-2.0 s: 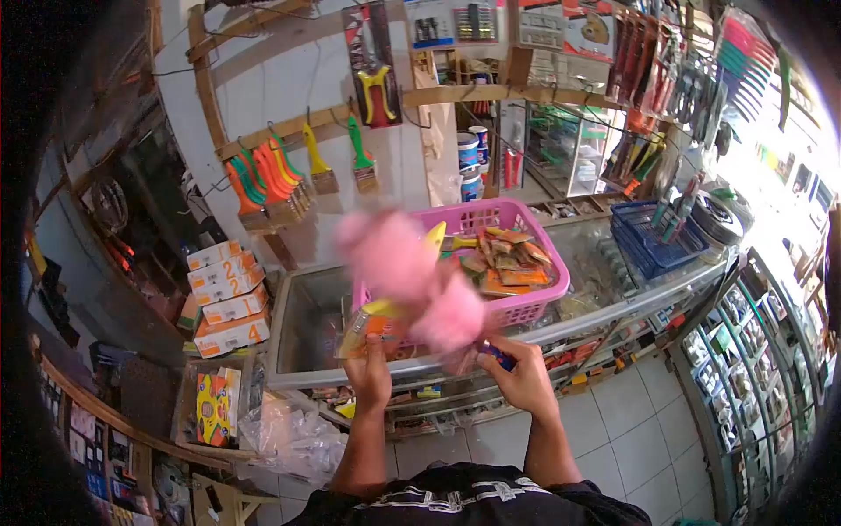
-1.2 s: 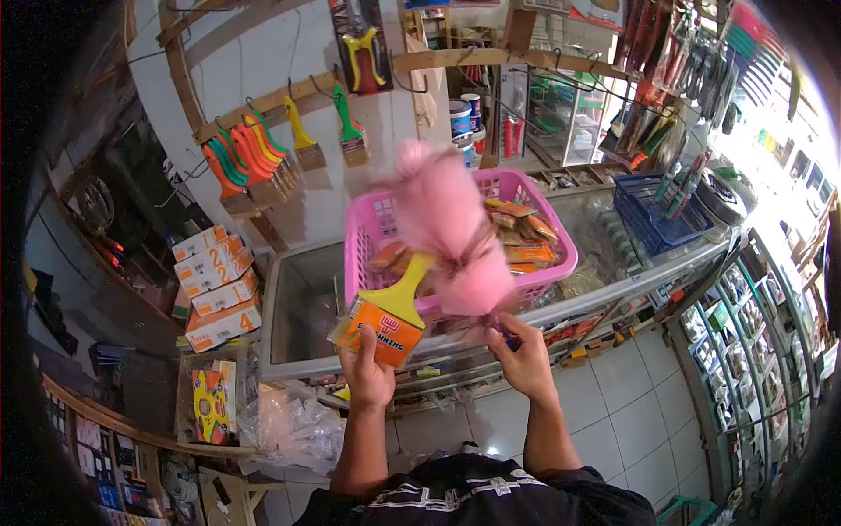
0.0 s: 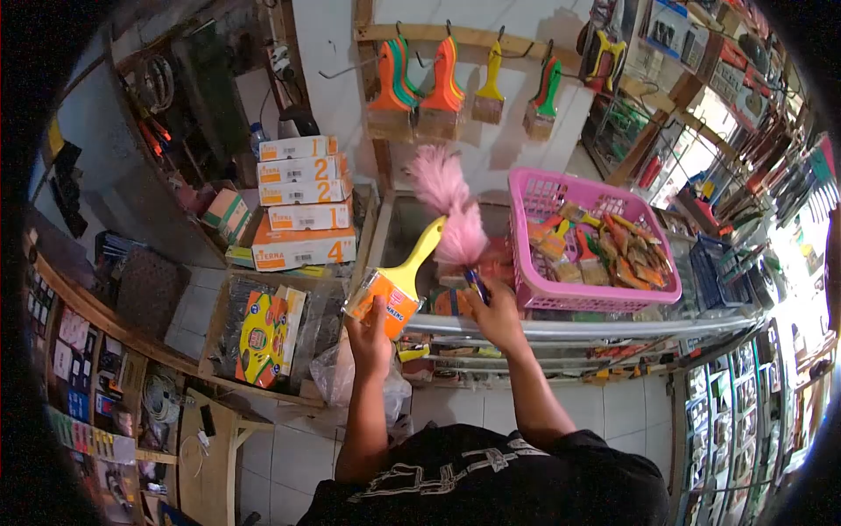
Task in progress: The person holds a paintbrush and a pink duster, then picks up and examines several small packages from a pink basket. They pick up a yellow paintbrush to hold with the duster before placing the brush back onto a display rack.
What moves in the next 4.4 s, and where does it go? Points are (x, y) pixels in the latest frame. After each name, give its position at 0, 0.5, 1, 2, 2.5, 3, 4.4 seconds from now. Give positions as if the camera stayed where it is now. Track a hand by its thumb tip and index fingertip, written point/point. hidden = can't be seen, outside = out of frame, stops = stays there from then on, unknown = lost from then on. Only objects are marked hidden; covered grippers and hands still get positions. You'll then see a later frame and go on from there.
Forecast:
pink feather duster: (455, 221) (431, 237) stops
wide yellow paintbrush with orange label: (398, 280) (391, 286) (414, 269) (368, 174) (332, 142) (330, 142) (385, 99)
left hand: (376, 297)/(380, 290) (368, 299)/(373, 293) (387, 285)/(388, 274) (355, 219)/(344, 189) (318, 183)/(302, 146) (316, 183)/(316, 142) (367, 135)/(368, 99)
right hand: (469, 293)/(473, 282) (444, 287)/(454, 273) (448, 304)/(448, 273) (383, 203)/(384, 171) (338, 160)/(344, 135) (332, 162)/(334, 115) (380, 136)/(377, 85)

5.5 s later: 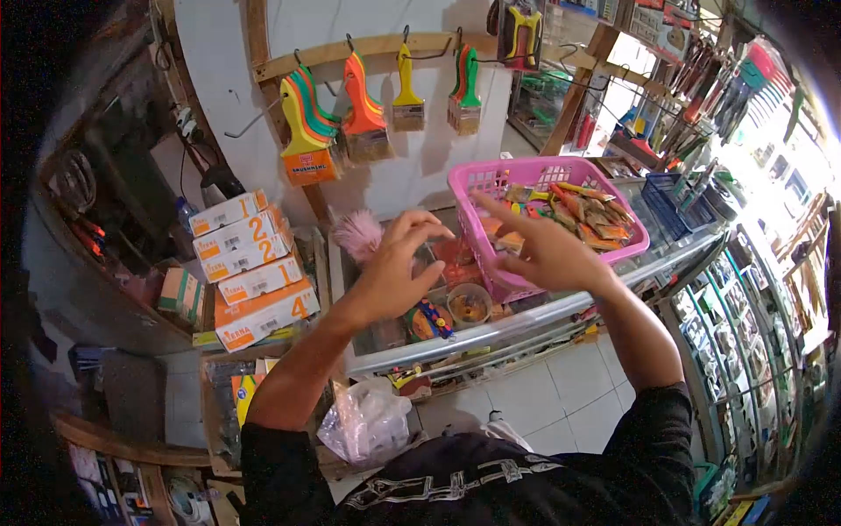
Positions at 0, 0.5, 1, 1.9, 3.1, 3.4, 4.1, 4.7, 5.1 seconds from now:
pink feather duster: (368, 245) (368, 245) (368, 245) (368, 245) (368, 245) (368, 245) (368, 245) (383, 261) (376, 253)
wide yellow paintbrush with orange label: hidden hidden (595, 237) (595, 236) (594, 223) (600, 224) (509, 253) (334, 340) (310, 347)
left hand: (436, 268)/(446, 237) (562, 249)/(569, 231) (592, 239)/(579, 222) (590, 222)/(577, 214) (580, 190)/(585, 161) (579, 174)/(589, 160) (503, 262)/(494, 239) (338, 353)/(335, 338) (323, 362)/(313, 344)
right hand: (499, 264)/(482, 191) (610, 224)/(600, 178) (626, 226)/(623, 202) (615, 234)/(609, 218) (609, 240)/(609, 208) (622, 253)/(627, 224) (537, 295)/(510, 293) (413, 308)/(412, 276) (405, 304)/(408, 268)

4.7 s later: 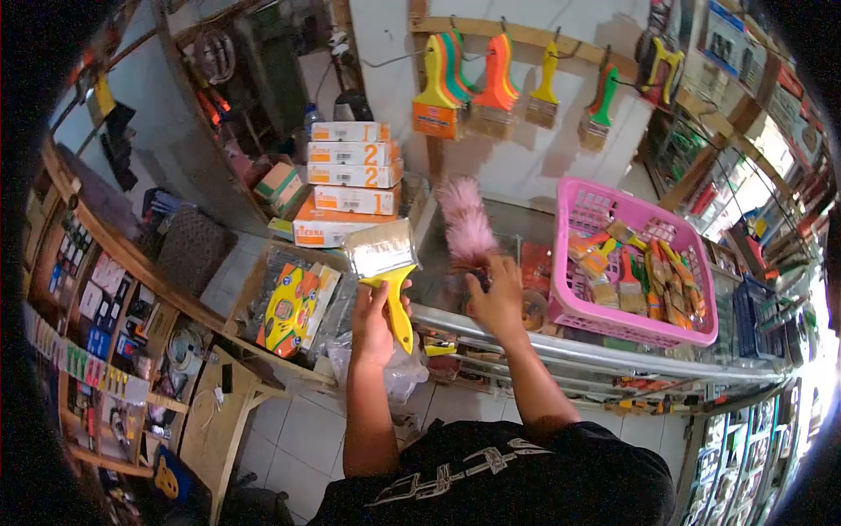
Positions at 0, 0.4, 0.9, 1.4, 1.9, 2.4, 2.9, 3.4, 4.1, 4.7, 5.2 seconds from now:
pink feather duster: (469, 233) (467, 224) (470, 214) (483, 217) (462, 244) (544, 214) (554, 212) (514, 226) (509, 226) (441, 253) (431, 274)
wide yellow paintbrush with orange label: (388, 272) (364, 267) (393, 244) (427, 226) (479, 200) (495, 223) (494, 224) (476, 255) (478, 239) (465, 186) (447, 187)
left hand: (383, 282)/(389, 271) (367, 282)/(368, 266) (393, 264)/(394, 243) (426, 253)/(430, 228) (453, 247)/(464, 231) (489, 245)/(502, 234) (486, 247)/(503, 231) (463, 246)/(489, 235) (481, 251)/(488, 237) (450, 226)/(468, 195) (417, 222)/(454, 197)
right hand: (472, 282)/(486, 254) (469, 277)/(487, 248) (483, 281)/(488, 268) (509, 301)/(514, 294) (527, 318)/(529, 303) (563, 311)/(561, 310) (560, 314)/(559, 322) (569, 319)/(571, 303) (566, 309)/(576, 293) (512, 328)/(520, 310) (504, 347)/(510, 331)

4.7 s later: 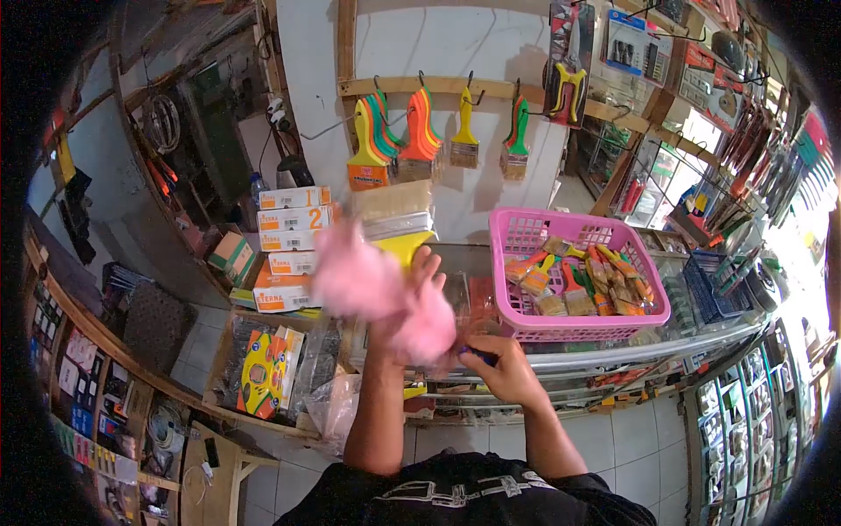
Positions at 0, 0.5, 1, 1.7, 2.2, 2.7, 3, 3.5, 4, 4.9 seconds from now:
pink feather duster: (392, 300) (386, 321) (391, 310) (397, 305) (393, 307) (418, 267) (448, 242) (419, 257) (410, 276) (406, 274)
wide yellow paintbrush with orange label: (401, 237) (386, 240) (392, 237) (386, 241) (378, 247) (391, 282) (401, 263) (417, 276) (415, 253) (402, 250)
left hand: (393, 274)/(405, 244) (365, 275)/(393, 249) (369, 288)/(387, 259) (365, 292)/(394, 264) (332, 294)/(373, 263) (335, 289)/(379, 252) (423, 317)/(395, 258) (427, 327)/(399, 264) (418, 326)/(392, 267) (407, 324)/(379, 266)
right hand: (466, 352)/(470, 336) (462, 370)/(465, 356) (468, 358)/(473, 348) (469, 357)/(476, 340) (478, 352)/(480, 333) (485, 334)/(489, 316) (488, 331)/(493, 313) (490, 324)/(492, 306) (483, 326)/(487, 320) (477, 336)/(479, 326)

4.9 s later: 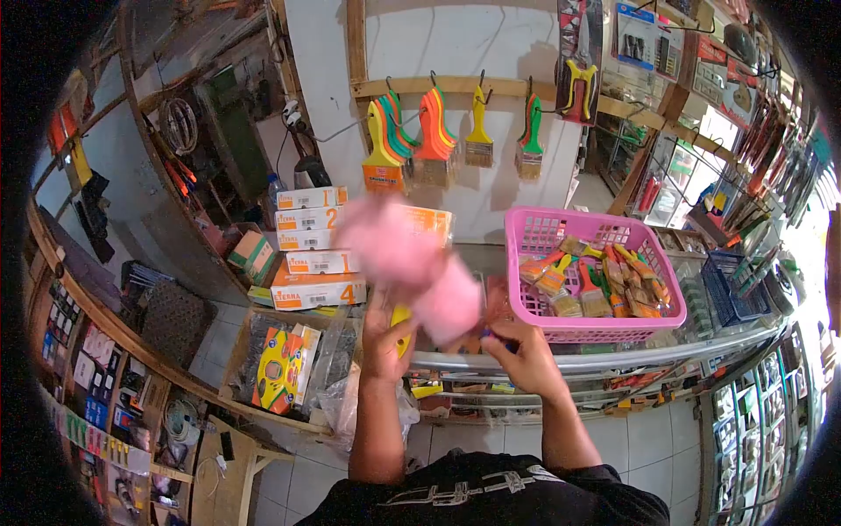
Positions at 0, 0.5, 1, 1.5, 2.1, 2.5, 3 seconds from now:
pink feather duster: (418, 274) (436, 256) (437, 275) (455, 258) (391, 316) (403, 300) (406, 291)
wide yellow paintbrush with orange label: (414, 250) (394, 278) (405, 236) (401, 287) (404, 297) (386, 327) (388, 318)
left hand: (417, 323)/(391, 266) (402, 320)/(377, 275) (364, 309)/(393, 281) (375, 327)/(409, 302) (366, 354)/(393, 331) (370, 357)/(394, 336) (382, 352)/(401, 327)
right hand: (488, 337)/(491, 326) (504, 329)/(504, 323) (531, 325)/(531, 316) (502, 331)/(505, 330) (454, 348)/(458, 343) (451, 342)/(455, 335) (448, 334)/(453, 330)

